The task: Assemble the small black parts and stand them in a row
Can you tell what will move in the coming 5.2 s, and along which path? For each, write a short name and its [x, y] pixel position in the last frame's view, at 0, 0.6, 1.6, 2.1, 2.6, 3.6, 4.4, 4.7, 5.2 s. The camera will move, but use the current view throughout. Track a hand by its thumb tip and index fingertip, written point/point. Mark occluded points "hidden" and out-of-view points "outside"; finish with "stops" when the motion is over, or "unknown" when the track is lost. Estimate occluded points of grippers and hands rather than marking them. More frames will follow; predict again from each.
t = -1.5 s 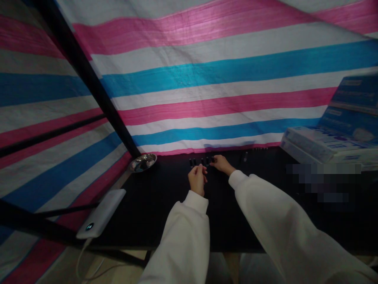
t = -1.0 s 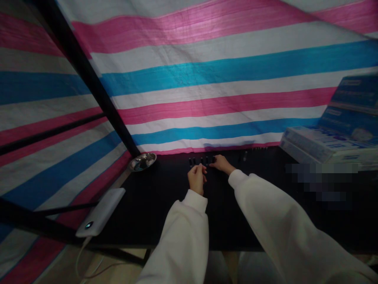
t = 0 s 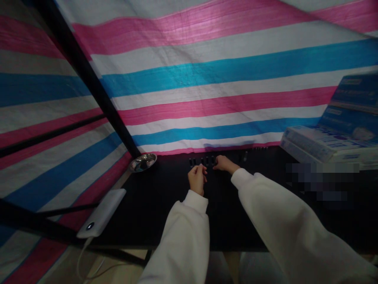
small black cylindrical part: [246, 157] [246, 157] [240, 153] [221, 164] [220, 164] [223, 167] [218, 159] stops
left hand: [202, 164]/[205, 169] [239, 168]/[240, 154] [231, 153]/[228, 153] [217, 163]/[215, 163] [217, 164]/[214, 165] [224, 171]/[222, 167] [208, 164]/[209, 166] [209, 164]/[210, 166] [215, 167]/[216, 170]
right hand: [214, 169]/[215, 165] [245, 157]/[255, 146] [240, 154]/[236, 150] [226, 167]/[218, 162] [227, 168]/[219, 162] [225, 172]/[218, 163] [218, 162]/[219, 162] [217, 163]/[218, 162] [229, 166]/[229, 161]

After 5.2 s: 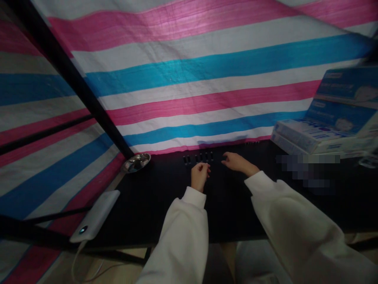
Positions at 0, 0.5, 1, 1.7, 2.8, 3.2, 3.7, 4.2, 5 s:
small black cylindrical part: [211, 155] [211, 155] [211, 155] [211, 155] [213, 155] [214, 154] [217, 159] [216, 164] [216, 163]
left hand: [208, 164]/[210, 167] [218, 174]/[218, 177] [218, 174]/[217, 176] [217, 174]/[217, 177] [207, 164]/[210, 167] [208, 164]/[210, 167] [214, 162]/[209, 158] [216, 165]/[214, 164] [213, 164]/[211, 162]
right hand: [222, 162]/[222, 157] [222, 173]/[221, 174] stops

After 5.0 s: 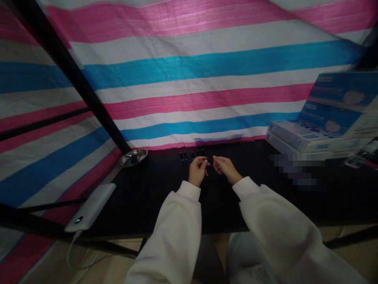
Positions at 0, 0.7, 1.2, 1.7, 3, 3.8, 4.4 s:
small black cylindrical part: [211, 159] [209, 161] [211, 158] [209, 164] [230, 149] stops
left hand: [208, 160]/[207, 159] [206, 158]/[205, 160] [204, 157]/[200, 159] [207, 159]/[208, 162] [210, 164]/[211, 168] [203, 162]/[205, 164] [193, 159]/[196, 161]
right hand: [214, 156]/[215, 165] [212, 161]/[212, 162] [215, 164]/[214, 164] [210, 169]/[210, 169] [232, 152]/[231, 151] [239, 150]/[241, 143] [203, 156]/[199, 147]

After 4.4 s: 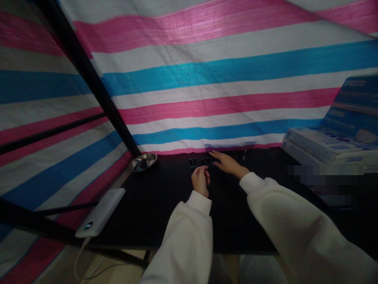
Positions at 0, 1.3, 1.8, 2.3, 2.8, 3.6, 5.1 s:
small black cylindrical part: [212, 159] [223, 167] [224, 167] [224, 167] [223, 168] [223, 168] [241, 159]
left hand: [205, 166]/[207, 168] [224, 170]/[222, 167] [220, 166]/[217, 167] [218, 165]/[216, 171] [214, 164]/[213, 175] [212, 165]/[209, 167] [213, 165]/[218, 171]
right hand: [215, 163]/[210, 153] [225, 165]/[226, 173] [227, 166]/[227, 169] [226, 167]/[225, 168] [226, 168]/[225, 169] [227, 172]/[226, 171] [240, 159]/[241, 159]

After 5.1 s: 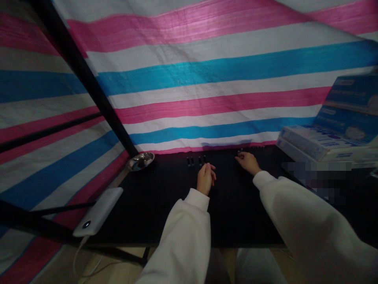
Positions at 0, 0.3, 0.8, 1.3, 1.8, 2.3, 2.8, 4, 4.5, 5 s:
small black cylindrical part: [205, 159] [205, 159] [205, 159] [205, 159] [205, 159] [205, 160] [212, 157] [219, 165] stops
left hand: [210, 163]/[215, 169] [210, 164]/[215, 169] [210, 164]/[215, 170] [203, 162]/[209, 168] [191, 165]/[197, 167] [193, 166]/[198, 167] [197, 161]/[204, 165] [216, 167]/[216, 163] [214, 166]/[216, 169] [211, 164]/[212, 173]
right hand: [237, 157]/[238, 157] [238, 159]/[239, 158] [241, 159]/[242, 159] [241, 161]/[242, 160] [218, 166]/[218, 161] [204, 163]/[206, 160] [215, 159]/[213, 154] [224, 161]/[225, 170] [224, 163]/[224, 171] [222, 164]/[222, 170]

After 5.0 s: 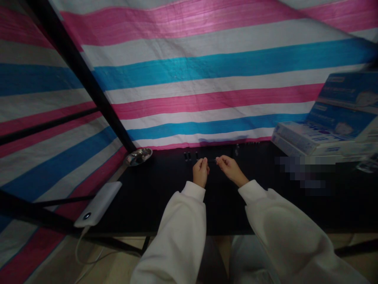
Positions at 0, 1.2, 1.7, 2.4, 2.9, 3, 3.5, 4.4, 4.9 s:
small black cylindrical part: [213, 160] [212, 162] [218, 169] [233, 155] stops
small black cylindrical part: [197, 155] [197, 155] [197, 155] [197, 155] [197, 155] [197, 155] [197, 155] [197, 153] [211, 157]
left hand: [207, 158]/[207, 167] [210, 160]/[210, 167] [215, 164]/[216, 172] [215, 164]/[216, 172] [215, 164]/[216, 172] [215, 164]/[216, 172] [194, 159]/[200, 163] [188, 163]/[193, 165] [207, 158]/[208, 161]
right hand: [218, 159]/[218, 165] [214, 166]/[212, 165] [220, 173]/[223, 172] [233, 157]/[235, 157] [238, 158]/[239, 157] [238, 158]/[240, 158] [234, 162]/[239, 161] [200, 154]/[197, 150] [214, 161]/[207, 150]

